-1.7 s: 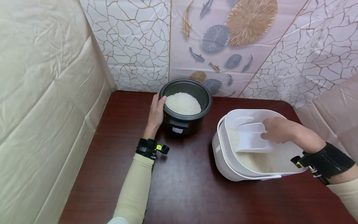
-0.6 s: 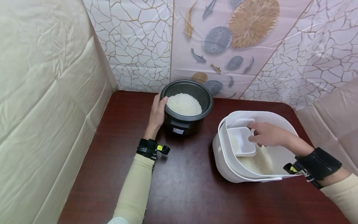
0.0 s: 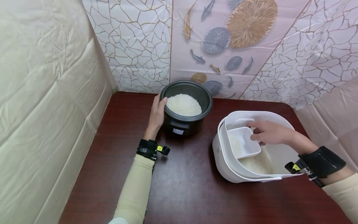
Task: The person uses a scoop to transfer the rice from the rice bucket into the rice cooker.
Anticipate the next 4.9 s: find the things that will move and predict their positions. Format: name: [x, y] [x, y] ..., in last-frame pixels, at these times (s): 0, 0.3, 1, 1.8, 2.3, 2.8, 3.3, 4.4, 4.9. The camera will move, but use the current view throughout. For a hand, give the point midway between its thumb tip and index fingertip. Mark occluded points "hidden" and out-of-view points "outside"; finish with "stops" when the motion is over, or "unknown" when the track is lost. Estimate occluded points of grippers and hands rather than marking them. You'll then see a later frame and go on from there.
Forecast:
white plastic scoop: [247, 141] [248, 142] [252, 140] [259, 138] [261, 136] [263, 133] [264, 131] [247, 99] [233, 96]
right hand: [249, 135] [252, 135] [255, 128] [265, 128] [268, 125] [272, 123] [273, 121] [256, 94] [241, 89]

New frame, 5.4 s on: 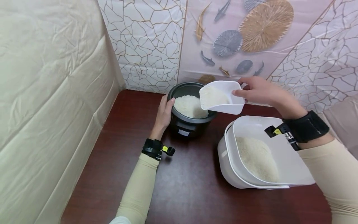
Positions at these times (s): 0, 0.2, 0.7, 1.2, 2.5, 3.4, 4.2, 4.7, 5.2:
white plastic scoop: [226, 97] [219, 97] [209, 95] [209, 95] [211, 95] [215, 96] [220, 98] [221, 97] [215, 90]
right hand: [235, 91] [230, 91] [221, 91] [222, 90] [225, 89] [228, 90] [233, 91] [236, 91] [225, 79]

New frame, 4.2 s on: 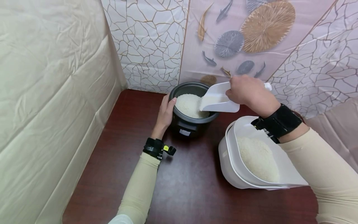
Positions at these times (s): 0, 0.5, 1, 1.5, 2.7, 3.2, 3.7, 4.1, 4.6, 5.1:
white plastic scoop: [222, 98] [222, 97] [217, 91] [205, 85] [211, 85] [218, 89] [230, 94] [247, 99] [270, 112] [277, 125]
right hand: [234, 91] [237, 91] [227, 79] [210, 74] [218, 74] [229, 75] [246, 88] [263, 94] [283, 102] [289, 116]

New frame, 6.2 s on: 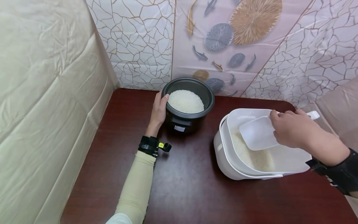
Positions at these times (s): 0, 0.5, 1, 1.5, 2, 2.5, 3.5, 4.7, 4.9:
white plastic scoop: [264, 132] [264, 132] [255, 124] [251, 124] [250, 125] [248, 127] [254, 131] [258, 142] [258, 143]
right hand: [277, 124] [281, 127] [273, 129] [268, 130] [264, 129] [263, 127] [268, 128] [268, 138] [268, 138]

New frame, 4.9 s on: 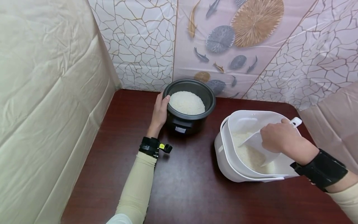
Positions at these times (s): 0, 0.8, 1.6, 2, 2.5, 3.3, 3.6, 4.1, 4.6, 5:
white plastic scoop: [259, 145] [259, 149] [256, 150] [256, 150] [254, 149] [251, 141] [252, 139] [252, 138] [254, 136] [257, 134]
right hand: [269, 140] [267, 140] [263, 141] [262, 141] [260, 141] [260, 138] [261, 137] [261, 136] [265, 135] [268, 133]

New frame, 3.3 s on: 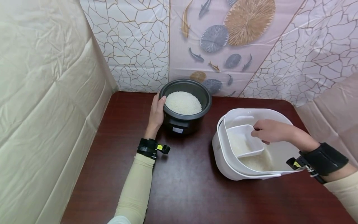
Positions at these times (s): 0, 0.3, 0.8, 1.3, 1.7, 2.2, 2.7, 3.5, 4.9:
white plastic scoop: [248, 139] [248, 137] [249, 136] [251, 134] [253, 132] [258, 130] [258, 130] [259, 125] [230, 88]
right hand: [257, 136] [257, 135] [257, 134] [261, 132] [264, 130] [271, 128] [270, 128] [274, 125] [244, 88]

